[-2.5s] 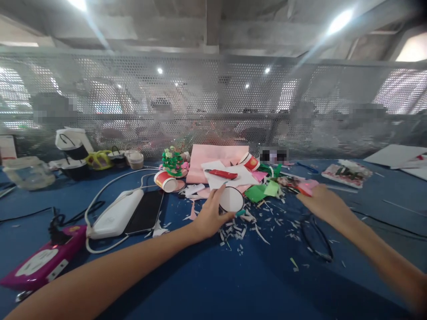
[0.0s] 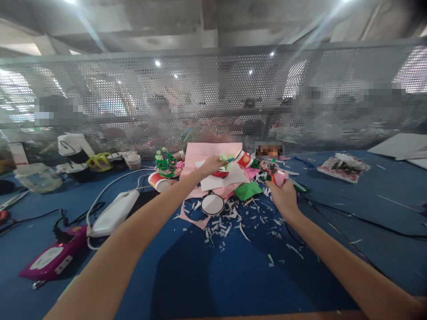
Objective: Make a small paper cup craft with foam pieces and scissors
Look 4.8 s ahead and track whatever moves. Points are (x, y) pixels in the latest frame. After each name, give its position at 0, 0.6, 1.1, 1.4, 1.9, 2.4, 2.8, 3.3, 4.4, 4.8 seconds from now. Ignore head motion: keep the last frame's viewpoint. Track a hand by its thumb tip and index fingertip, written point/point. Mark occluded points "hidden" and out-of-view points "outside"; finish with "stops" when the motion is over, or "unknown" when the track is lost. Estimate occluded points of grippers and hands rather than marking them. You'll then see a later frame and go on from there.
pink hot glue gun: (276, 176) (267, 178) (260, 183) (260, 184) stops
left hand: (228, 165)/(225, 164) (216, 213)/(212, 191) (217, 212)/(209, 189) (219, 216)/(211, 189) (219, 217)/(212, 186) (220, 218)/(212, 187) (220, 217)/(212, 187) (218, 216)/(211, 187) (218, 212)/(209, 186) (217, 211)/(208, 185)
right hand: (267, 180)/(277, 182) (259, 185)/(269, 182) (252, 191)/(263, 188) (249, 192)/(262, 190) (251, 192)/(258, 188) (252, 192)/(257, 185) (254, 192)/(257, 184) (255, 192)/(257, 184) (257, 191)/(257, 184) (258, 190)/(258, 184)

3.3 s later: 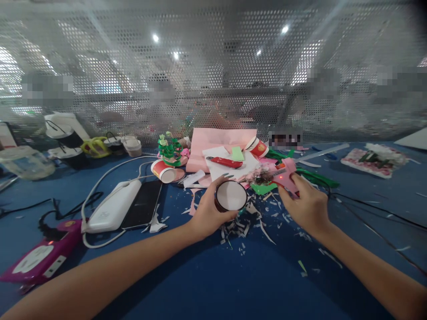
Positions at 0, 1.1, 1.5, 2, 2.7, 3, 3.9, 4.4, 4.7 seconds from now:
short brown paper cup with white top: (231, 196) (227, 193) (226, 192) (226, 191) (226, 191) (226, 191) (224, 190) stops
left hand: (236, 212)/(226, 177) (236, 207)/(223, 177) (234, 207)/(222, 175) (233, 205)/(220, 175) (232, 205)/(221, 175) (233, 205)/(221, 175) (231, 204)/(217, 172) stops

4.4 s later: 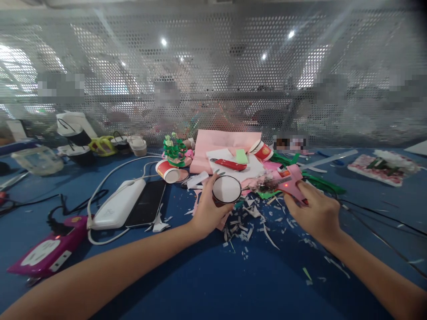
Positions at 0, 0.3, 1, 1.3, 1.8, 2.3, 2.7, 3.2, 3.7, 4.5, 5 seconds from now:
pink hot glue gun: (289, 181) (287, 182) (284, 185) (284, 186) (281, 186) (281, 185) (283, 184) (279, 187) (274, 188) stops
right hand: (288, 190)/(288, 185) (288, 190)/(288, 187) (286, 192)/(285, 189) (281, 194)/(286, 190) (275, 195)/(283, 189) (281, 194)/(283, 189) (285, 192)/(285, 189) (282, 195)/(280, 192) (281, 195)/(276, 192) (273, 196)/(276, 193) (273, 197)/(275, 192)

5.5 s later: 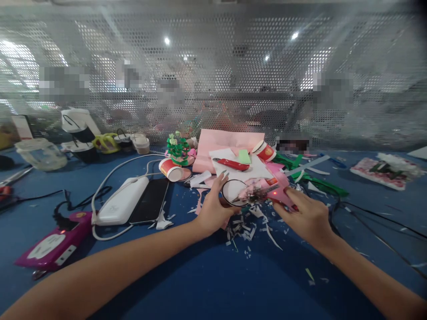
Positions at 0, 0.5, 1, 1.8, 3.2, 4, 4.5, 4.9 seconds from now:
short brown paper cup with white top: (235, 194) (238, 196) (241, 198) stops
pink hot glue gun: (275, 189) (273, 189) (274, 189) (276, 189) (277, 187) (284, 184) (286, 183) (292, 181)
left hand: (243, 211)/(227, 173) (245, 214)/(228, 173) (246, 217)/(231, 174) (247, 222)/(234, 176) stops
right hand: (276, 197)/(279, 193) (278, 197)/(277, 193) (279, 197)/(277, 192) (277, 195)/(279, 193) (279, 193)/(280, 190) (284, 191)/(285, 187) (288, 190)/(287, 184) (290, 189)/(292, 183)

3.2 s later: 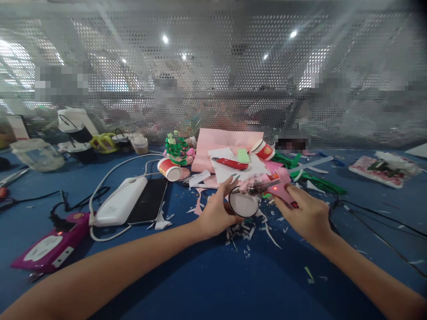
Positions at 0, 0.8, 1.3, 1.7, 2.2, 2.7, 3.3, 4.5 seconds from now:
pink hot glue gun: (276, 186) (283, 183) (286, 182) (292, 180) (286, 180) (289, 180) (299, 178) hidden
left hand: (246, 223)/(234, 176) (245, 222)/(233, 176) (245, 221)/(233, 175) (245, 219)/(234, 175) (246, 221)/(234, 175) (246, 219)/(233, 174) (243, 213)/(229, 173) (245, 213)/(230, 177)
right hand: (278, 192)/(279, 189) (283, 190)/(283, 186) (286, 189)/(286, 183) (288, 188)/(291, 182) (277, 189)/(285, 182) (286, 188)/(289, 182) (293, 185)/(296, 184) unknown

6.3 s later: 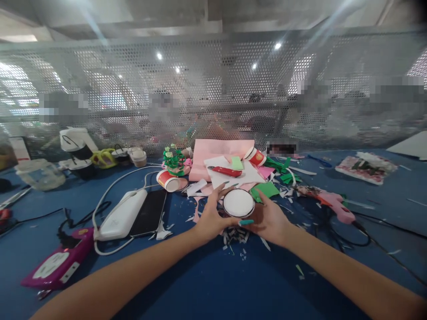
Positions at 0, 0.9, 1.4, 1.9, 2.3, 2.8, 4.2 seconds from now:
short brown paper cup with white top: (238, 204) (251, 202) (249, 204) (245, 213) (248, 215) stops
left hand: (244, 223)/(228, 184) (212, 186)/(208, 172) (203, 190)/(213, 183) unknown
right hand: (252, 191)/(233, 196) (264, 185)/(250, 183) (265, 185)/(246, 184) (256, 188)/(236, 194) (255, 191)/(246, 195) (253, 193)/(248, 193) (282, 170)/(290, 189)

